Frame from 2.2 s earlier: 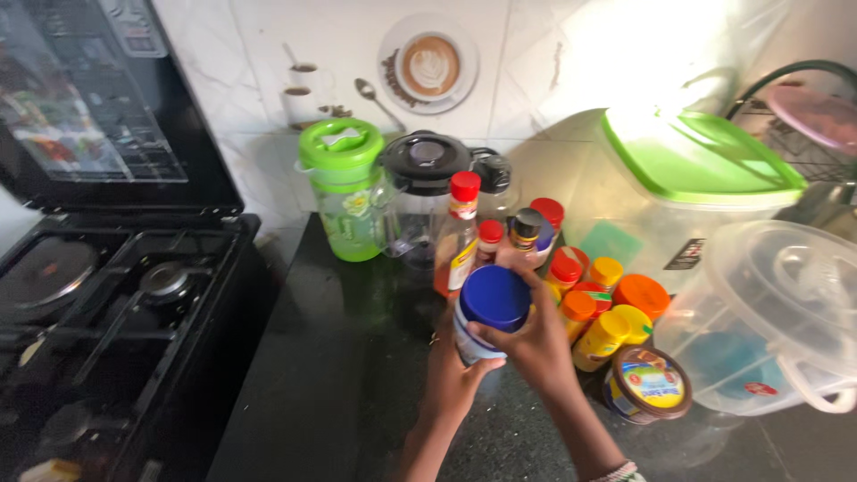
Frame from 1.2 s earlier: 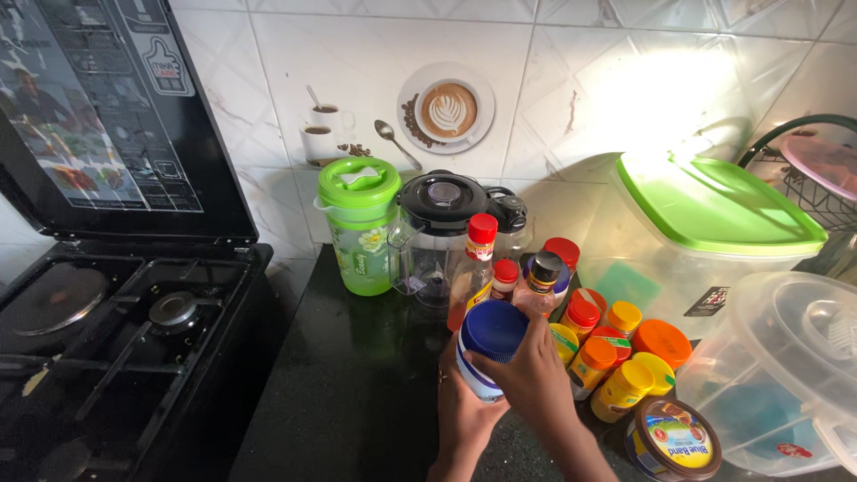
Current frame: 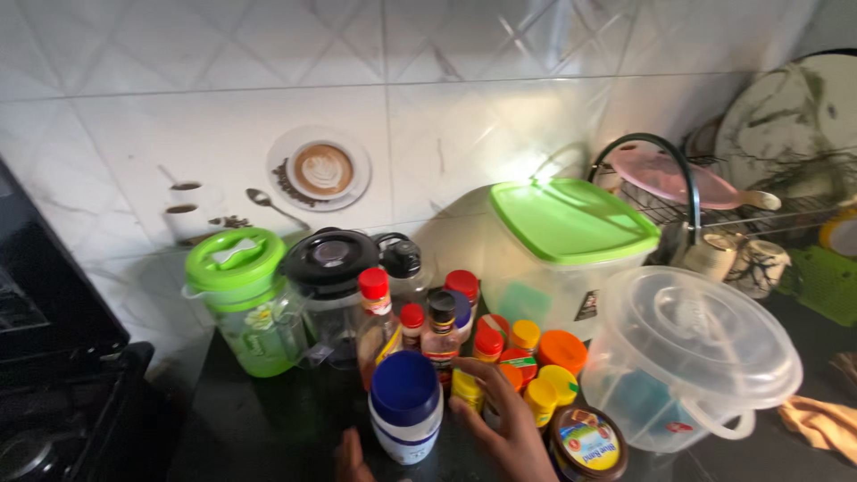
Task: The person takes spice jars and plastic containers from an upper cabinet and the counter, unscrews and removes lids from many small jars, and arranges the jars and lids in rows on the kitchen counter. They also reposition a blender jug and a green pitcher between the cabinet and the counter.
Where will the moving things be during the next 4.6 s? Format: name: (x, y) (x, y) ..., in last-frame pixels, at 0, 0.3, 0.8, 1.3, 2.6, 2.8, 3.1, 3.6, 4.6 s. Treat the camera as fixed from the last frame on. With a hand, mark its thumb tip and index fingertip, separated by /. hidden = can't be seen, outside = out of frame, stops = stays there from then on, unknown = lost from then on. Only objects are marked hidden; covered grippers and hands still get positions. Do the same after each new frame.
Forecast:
clear plastic bucket lid: (707, 332) (707, 332) (707, 332) (699, 340) (676, 330) (673, 329) (671, 331) (684, 306) (821, 340)
left hand: (423, 447)/(362, 407) (538, 365)/(509, 307) outside (804, 417)/(741, 311) (793, 407)/(737, 335) (790, 407)/(733, 333) (794, 409)/(733, 337) (825, 354)/(741, 302) outside
right hand: (453, 400)/(455, 358) (565, 375)/(537, 323) outside/(752, 294) (798, 418)/(814, 378) (734, 408)/(740, 376) (732, 408)/(741, 378) (730, 407)/(738, 379) (735, 410)/(739, 377) outside

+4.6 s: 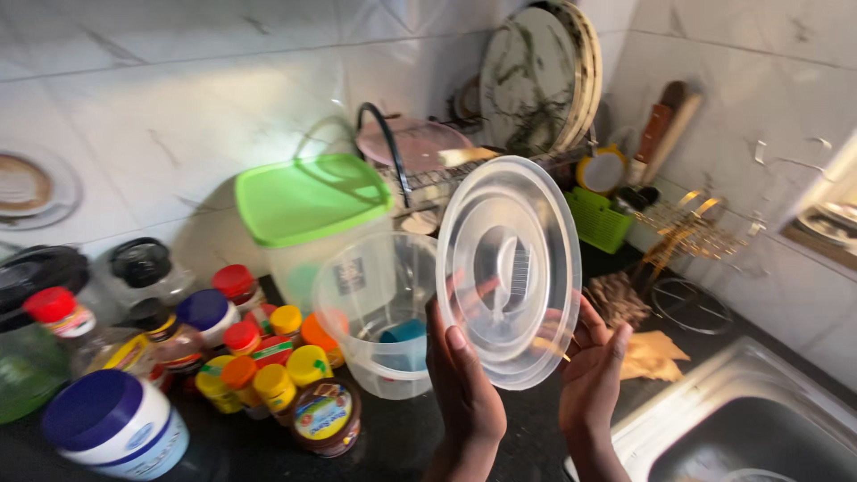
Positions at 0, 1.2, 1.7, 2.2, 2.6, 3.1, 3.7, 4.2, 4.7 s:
clear plastic bucket lid: (509, 272) (560, 345) stops
Blue Band spread tub: (325, 418) (325, 418) (325, 418) (302, 439) (323, 430) (319, 423) (311, 433) (321, 437) (321, 437)
brown Blue Band tub lid: (323, 411) (323, 411) (323, 411) (300, 430) (320, 420) (317, 415) (321, 408) (461, 408) (542, 345)
left hand: (452, 324)/(458, 273) (526, 399)/(509, 362) (381, 413)/(425, 391) (342, 469)/(271, 448) (347, 450)/(301, 429) (345, 442)/(296, 418) (345, 446)/(286, 426) (416, 469)/(378, 426) (508, 420)/(499, 383)
right hand: (617, 327)/(572, 298) (574, 392)/(634, 390) (396, 468)/(374, 427) (281, 464)/(293, 395) (293, 464)/(310, 393) (285, 456)/(307, 388) (302, 438)/(311, 384) (494, 401)/(470, 383) (591, 359)/(593, 346)

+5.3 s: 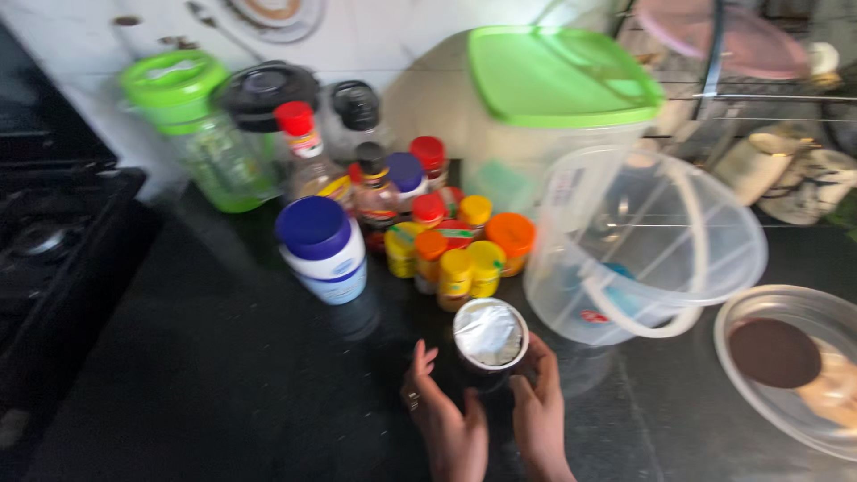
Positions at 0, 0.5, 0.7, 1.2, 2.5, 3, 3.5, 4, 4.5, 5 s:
Blue Band spread tub: (490, 343) (361, 317) stops
slim spice jar with yellow label: (454, 280) (454, 280) (446, 292) (484, 325) (528, 350) (618, 394) (639, 410) (650, 406) (589, 401) (405, 370)
small yellow cap: (455, 264) (455, 264) (448, 275) (490, 309) (553, 343) (635, 367) (791, 378) (761, 353) (747, 369) (747, 369)
left hand: (472, 396)/(423, 349) (416, 368)/(366, 332) (472, 343)/(418, 304) (504, 334)/(484, 313) (537, 357)/(517, 335) (640, 415)/(598, 370) (642, 427)/(610, 381) (648, 421)/(617, 379) (582, 403)/(553, 369) (432, 365)/(386, 362)
right hand: (515, 378)/(522, 338) (457, 290)/(466, 241) (447, 300)/(459, 257) (460, 306)/(479, 302) (524, 357)/(527, 307) (603, 385)/(625, 347) (741, 382)/(797, 369) (731, 356)/(770, 335) (595, 404)/(592, 383) (505, 373)/(506, 335)

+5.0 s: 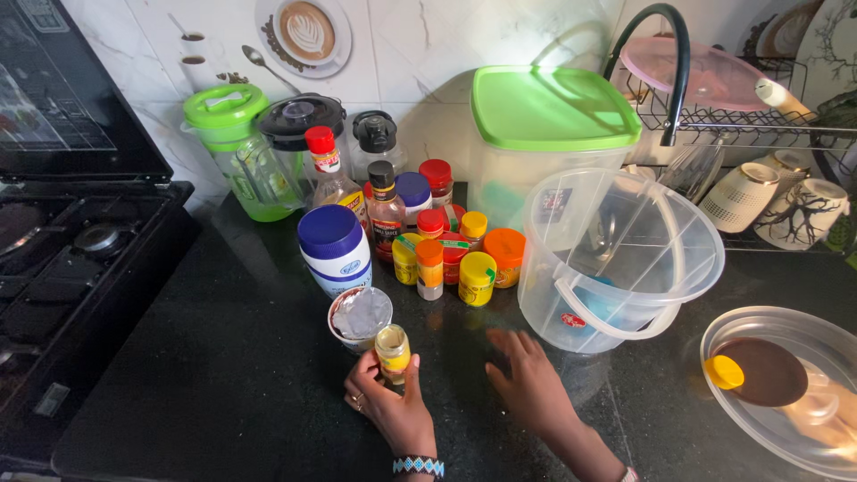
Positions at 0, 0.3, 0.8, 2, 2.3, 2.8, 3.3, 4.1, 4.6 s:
wide yellow spice jar: (477, 278) (475, 277) (459, 343) (471, 355) (471, 360) (474, 360) (485, 367) (558, 405) (641, 396)
wide yellow lid with green seal: (478, 266) (476, 264) (462, 331) (477, 344) (476, 348) (484, 349) (493, 356) (571, 394) (755, 390)
left hand: (422, 361)/(379, 356) (416, 360)/(379, 369) (479, 367)/(426, 322) (491, 383)/(475, 331) (487, 394)/(476, 350) (491, 388)/(479, 356) (501, 390)/(486, 364) (566, 429)/(542, 383) (663, 432)/(623, 378)
right hand: (491, 370)/(493, 334) (473, 312)/(478, 260) (459, 354)/(463, 311) (451, 360)/(461, 334) (455, 373)/(454, 334) (479, 379)/(478, 324) (474, 362)/(484, 325) (549, 419)/(561, 362) (721, 399)/(767, 363)

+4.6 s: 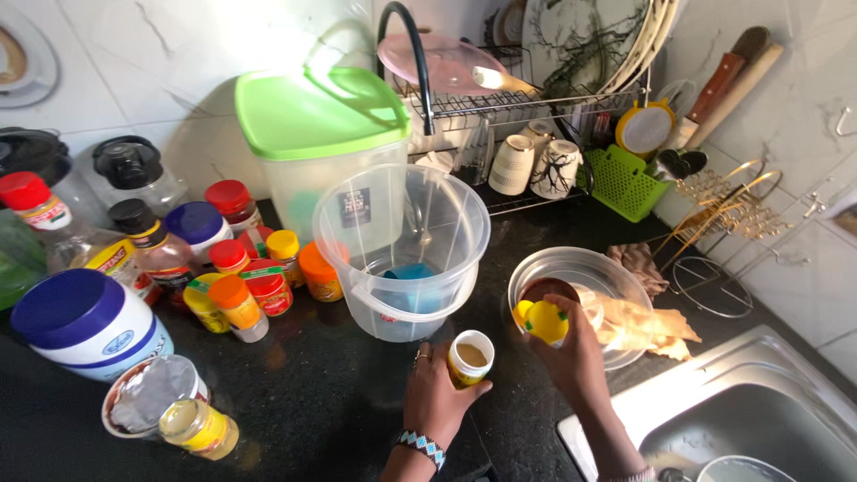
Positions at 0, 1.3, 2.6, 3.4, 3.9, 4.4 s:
wide yellow spice jar: (469, 360) (487, 340) stops
wide yellow lid with green seal: (545, 321) (568, 312) stops
slim spice jar with orange label: (240, 309) (240, 309) (295, 393) (402, 402) (443, 398) (442, 384)
small orange cap: (229, 292) (229, 292) (288, 376) (410, 379) (546, 329) (578, 346)
left hand: (490, 385)/(452, 350) (298, 387)/(314, 403) (309, 400)/(265, 380) (419, 416)/(374, 351) (463, 411)/(433, 376) (464, 408)/(429, 373)
right hand: (524, 339)/(547, 297) (330, 421)/(317, 390) (286, 397)/(286, 351) (397, 404)/(406, 365) (531, 349)/(548, 316) (566, 350)/(601, 326)

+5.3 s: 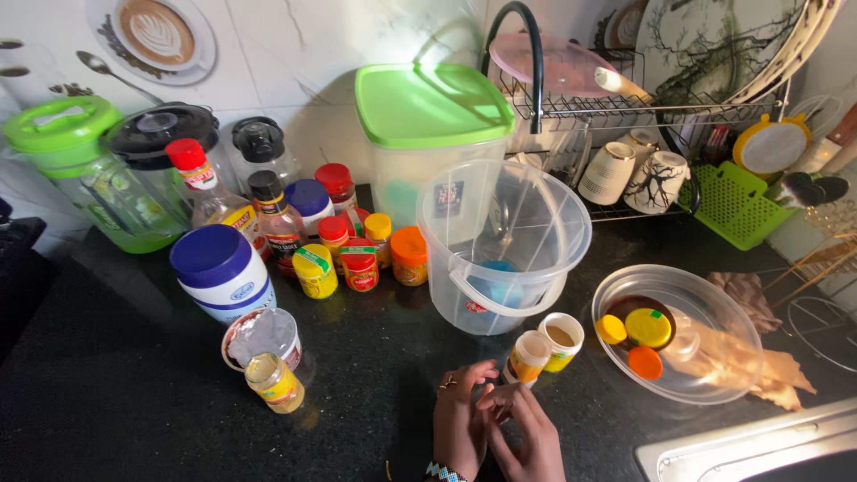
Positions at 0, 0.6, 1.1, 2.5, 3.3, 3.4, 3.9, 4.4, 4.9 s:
red spice jar with green-sealed lid: (359, 265) (359, 265) (359, 265) (407, 349) (431, 350) (433, 356) (435, 353) (434, 357) (438, 359)
left hand: (490, 388)/(489, 365) (313, 349)/(357, 302) (304, 373)/(330, 314) (423, 366)/(382, 326) (450, 375)/(428, 341) (451, 382)/(434, 351) (455, 380)/(434, 346) (456, 383)/(433, 350) (454, 379)/(439, 356)
right hand: (487, 421)/(487, 403) (435, 428)/(423, 387) (416, 425)/(404, 374) (387, 367)/(395, 316) (398, 372)/(404, 344) (400, 379)/(403, 349) (415, 383)/(436, 326) (415, 392)/(422, 316) (418, 401)/(440, 307)

